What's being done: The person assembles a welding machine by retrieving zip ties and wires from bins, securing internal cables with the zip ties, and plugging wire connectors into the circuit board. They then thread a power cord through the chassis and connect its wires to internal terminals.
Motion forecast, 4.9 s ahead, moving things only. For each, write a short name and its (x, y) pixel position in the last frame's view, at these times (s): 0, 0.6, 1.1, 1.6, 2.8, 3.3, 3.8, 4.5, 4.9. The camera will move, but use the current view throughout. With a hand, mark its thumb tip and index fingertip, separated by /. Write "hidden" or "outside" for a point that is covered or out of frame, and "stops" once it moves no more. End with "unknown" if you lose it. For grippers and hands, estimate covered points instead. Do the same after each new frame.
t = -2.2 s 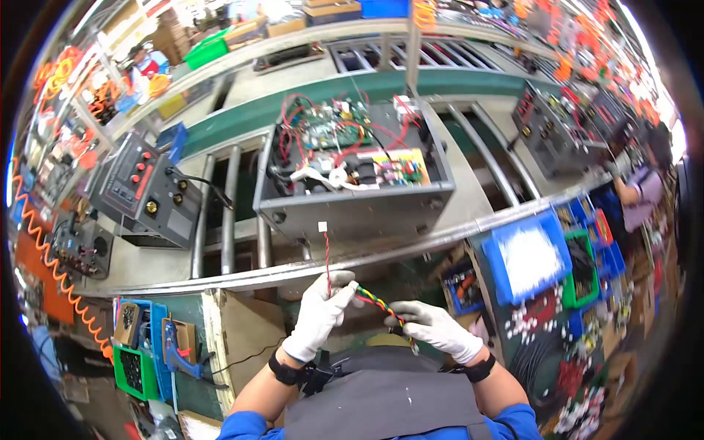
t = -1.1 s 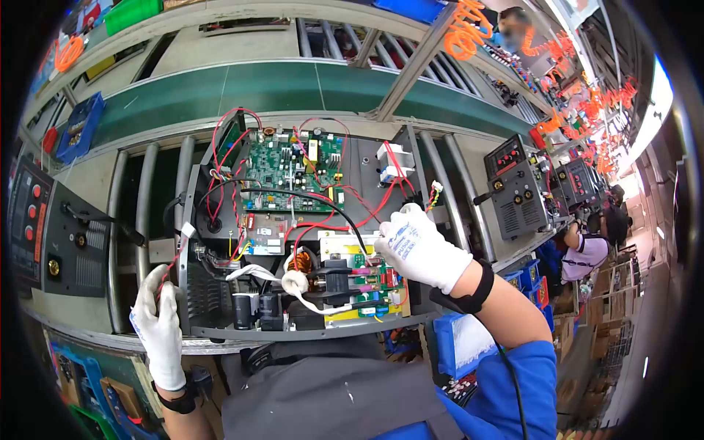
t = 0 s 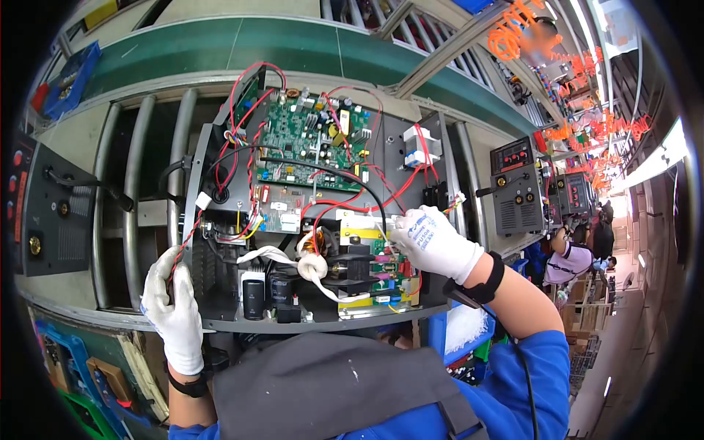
twisted yellow, green and red wire harness: (449, 209) (448, 204) (414, 221) (411, 210) (406, 189) stops
thin red-black wire with white connectors: (186, 241) (189, 239) (190, 250) (192, 255) (273, 276) (296, 323) (252, 182) stops
left hand: (175, 268)/(174, 249) (178, 274)/(180, 257) (182, 275)/(180, 257) (181, 276)/(180, 257) (239, 307)/(241, 285) (281, 307)/(283, 278) (208, 280)/(176, 226) stops
right hand: (402, 245)/(401, 241) (464, 197)/(453, 173) (384, 186)/(386, 188) (375, 176)/(382, 177) (313, 274)/(285, 237) (297, 294)/(282, 277) (297, 175)/(299, 170) (297, 177)/(293, 169) (296, 179)/(295, 174)

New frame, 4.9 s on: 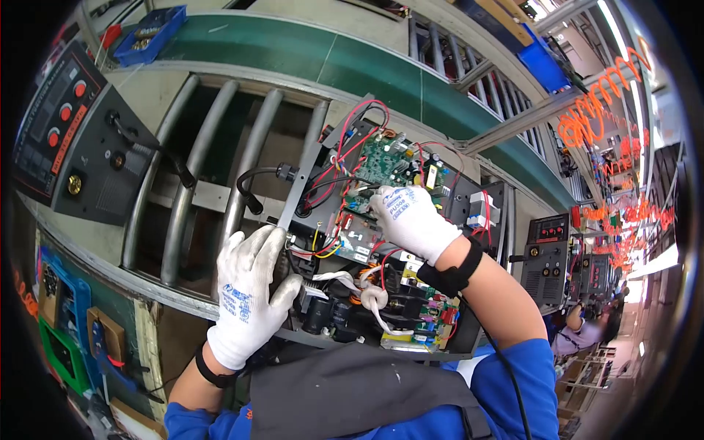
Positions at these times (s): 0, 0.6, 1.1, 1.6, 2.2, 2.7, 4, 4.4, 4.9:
open gray welding machine chassis: (391, 236) (391, 236) (391, 236) (391, 236) (391, 236) (391, 236) (421, 224) (463, 224) (439, 276)
thin red-black wire with white connectors: (342, 207) (341, 192) (341, 192) (341, 192) (341, 192) (341, 192) (341, 192) hidden hidden
left hand: (286, 284)/(279, 234) (339, 335)/(350, 299) (350, 316)/(355, 316) (275, 284)/(276, 251) (271, 280)/(279, 248) (273, 278)/(279, 249) (324, 199)/(316, 161) (327, 264)/(330, 242) (353, 340)/(351, 313)
right hand: (382, 217)/(381, 211) (405, 330)/(396, 315) (372, 319)/(362, 305) (378, 327)/(375, 322) (372, 328)/(372, 323) (369, 325)/(365, 324) (525, 197)/(526, 204) (566, 258)/(572, 249) (458, 398)/(471, 388)

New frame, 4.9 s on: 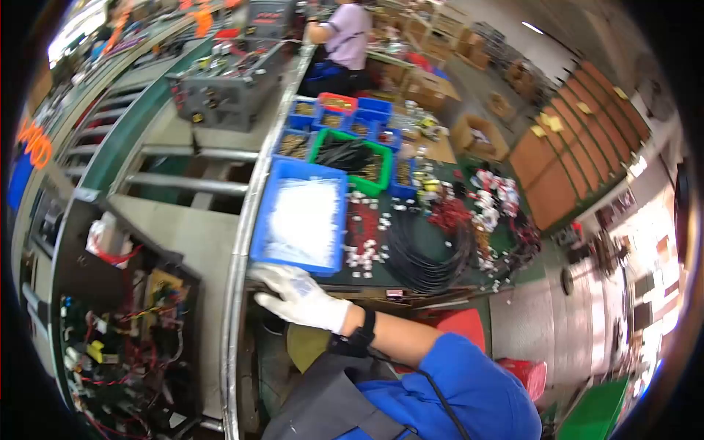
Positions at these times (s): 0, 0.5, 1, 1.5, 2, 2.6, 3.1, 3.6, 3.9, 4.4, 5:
black cable with square socket and red leads: hidden hidden hidden (508, 260) (548, 200) (517, 192) (212, 244) (87, 203) (77, 221) (66, 361) (73, 330)
long black cable: hidden (456, 258) (467, 228) (483, 188) (510, 185) (497, 238) outside (108, 364) (93, 362) hidden hidden
left hand: (159, 430)/(141, 426) (283, 380)/(271, 371) (458, 238)/(452, 241) (483, 176)/(482, 179) (511, 162)/(503, 175) (489, 210)/(468, 184) outside (84, 288)/(62, 272) (67, 301)/(58, 288) unknown
right hand: (261, 298)/(254, 272) (464, 237)/(468, 242) (486, 228)/(478, 231) (515, 251)/(512, 255) (543, 196)/(545, 190) (522, 188)/(527, 172) (247, 223)/(235, 204) (97, 182)/(96, 182) (88, 197)/(84, 200) (94, 359)/(66, 359) (91, 200)/(84, 195)

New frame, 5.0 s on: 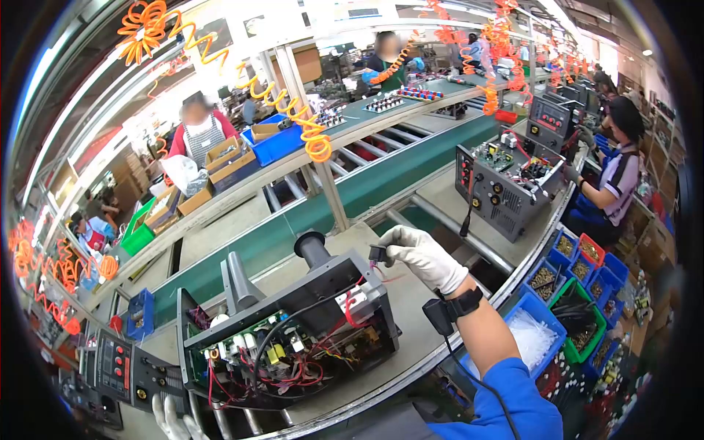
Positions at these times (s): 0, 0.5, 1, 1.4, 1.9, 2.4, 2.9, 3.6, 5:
black cable with square socket and red leads: (288, 319) (361, 261) (355, 257) (370, 269) (373, 271) (359, 273) (354, 275) (357, 274) (336, 329)
long black cable: hidden (337, 332) (347, 335) (348, 330) (345, 326) (342, 340) (339, 341) (346, 342) outside
left hand: (189, 417)/(174, 400) (364, 290)/(356, 270) (354, 292)/(363, 272) (359, 285)/(360, 265) (362, 286)/(354, 267) (344, 291)/(342, 282) (343, 288)/(339, 279) (349, 290)/(349, 278) (274, 425)/(275, 415)
right hand: (385, 256)/(375, 241) (389, 231)/(381, 231) (363, 255)/(351, 251) (390, 246)/(381, 252) (398, 232)/(392, 246) (377, 272)/(368, 251) (382, 267)/(370, 258) (379, 274)/(367, 253) (385, 353)/(400, 312)

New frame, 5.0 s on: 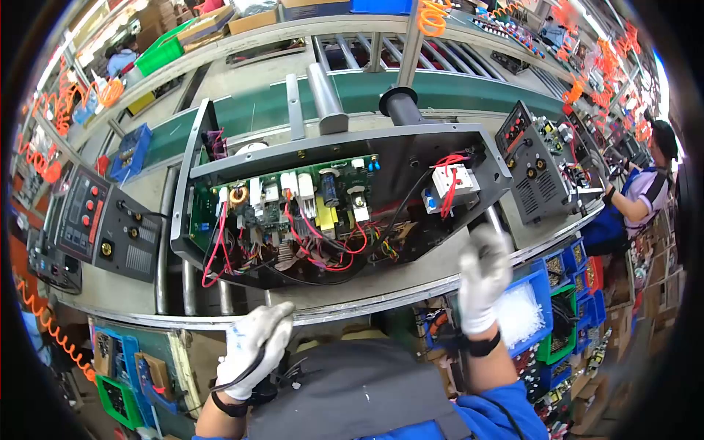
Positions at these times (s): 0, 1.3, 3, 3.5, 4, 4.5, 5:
black cable with square socket and red leads: (401, 211) (422, 274) (435, 249) (434, 259) (410, 301) stops
long black cable: (248, 370) (231, 370) (214, 338) (202, 338) (201, 344) (268, 335) (474, 227)
left hand: (284, 324)/(289, 309) (271, 342)/(267, 331) (225, 299)/(203, 263) (218, 298)/(203, 266) (125, 336)/(150, 297) (48, 307)/(53, 279) outside
right hand: (446, 261)/(486, 221) (301, 352)/(289, 332) (322, 235)/(307, 237) (316, 255)/(315, 250) (243, 347)/(248, 334) (409, 335)/(405, 325) (415, 222)/(426, 209)

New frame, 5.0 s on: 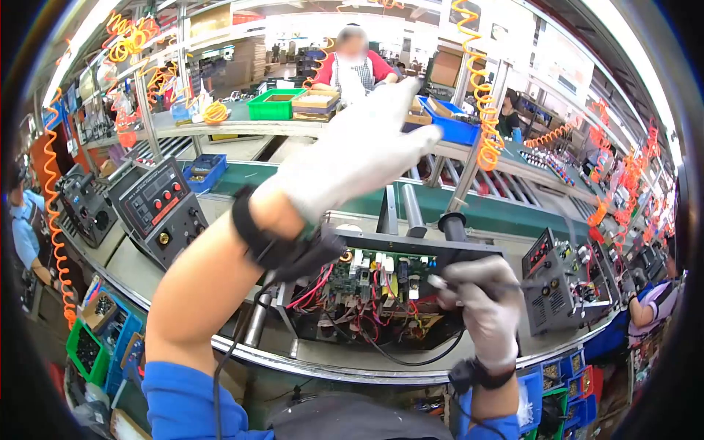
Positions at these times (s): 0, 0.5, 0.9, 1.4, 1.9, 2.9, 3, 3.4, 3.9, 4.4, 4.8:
long black cable: (484, 286) (411, 231) (493, 235) (479, 213) (476, 207) (420, 207) (421, 199) (394, 204) (378, 202) (370, 214) (412, 235)
left hand: (424, 135)/(406, 90) (339, 250)/(339, 237) (362, 252)/(357, 231) (370, 253)/(364, 239) (367, 247)/(370, 232) (366, 246)/(365, 223) (320, 274)/(316, 273) (316, 350)/(318, 343) (313, 310)/(316, 313) (318, 296)/(318, 279) (315, 303)/(319, 297)
right hand: (460, 281)/(465, 277) (485, 212)/(466, 213) (574, 197)/(558, 189) (565, 185)/(552, 180) (532, 185)/(528, 182) (489, 197)/(480, 188) (476, 185)/(470, 183) (432, 178)/(430, 180) (404, 186)/(399, 188) (381, 215)/(375, 209) (362, 250)/(359, 241)

